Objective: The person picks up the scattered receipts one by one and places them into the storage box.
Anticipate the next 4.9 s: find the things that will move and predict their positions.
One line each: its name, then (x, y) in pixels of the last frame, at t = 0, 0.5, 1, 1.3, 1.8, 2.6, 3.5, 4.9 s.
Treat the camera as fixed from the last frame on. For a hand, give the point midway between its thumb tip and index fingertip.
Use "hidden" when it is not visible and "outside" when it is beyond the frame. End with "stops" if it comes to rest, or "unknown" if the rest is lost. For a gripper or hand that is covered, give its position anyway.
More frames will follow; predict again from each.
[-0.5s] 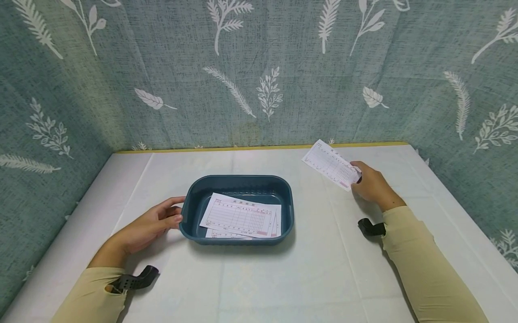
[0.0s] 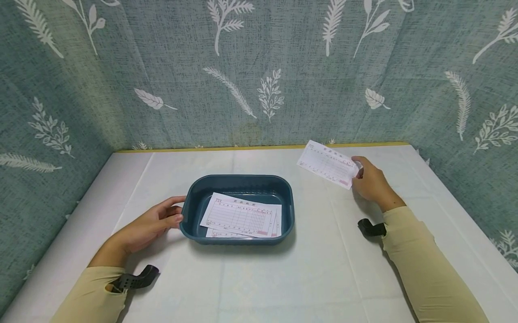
white paper receipt with red print: (328, 164) (329, 167) (326, 170) (323, 169) (319, 164) (311, 163) (302, 165) (257, 200)
right hand: (346, 169) (346, 172) (344, 172) (342, 169) (340, 165) (334, 164) (327, 165) (281, 195)

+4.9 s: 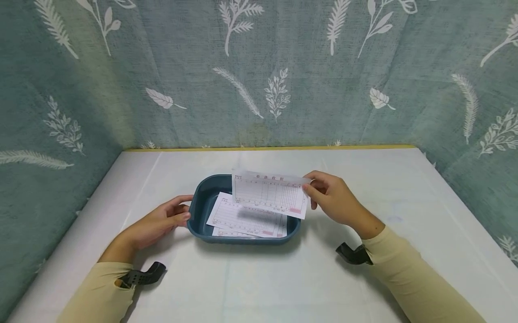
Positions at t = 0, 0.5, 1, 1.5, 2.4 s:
white paper receipt with red print: (270, 194) (257, 202) (256, 209) (253, 215) (250, 220)
right hand: (293, 187) (278, 191) (276, 199) (273, 202) (273, 208)

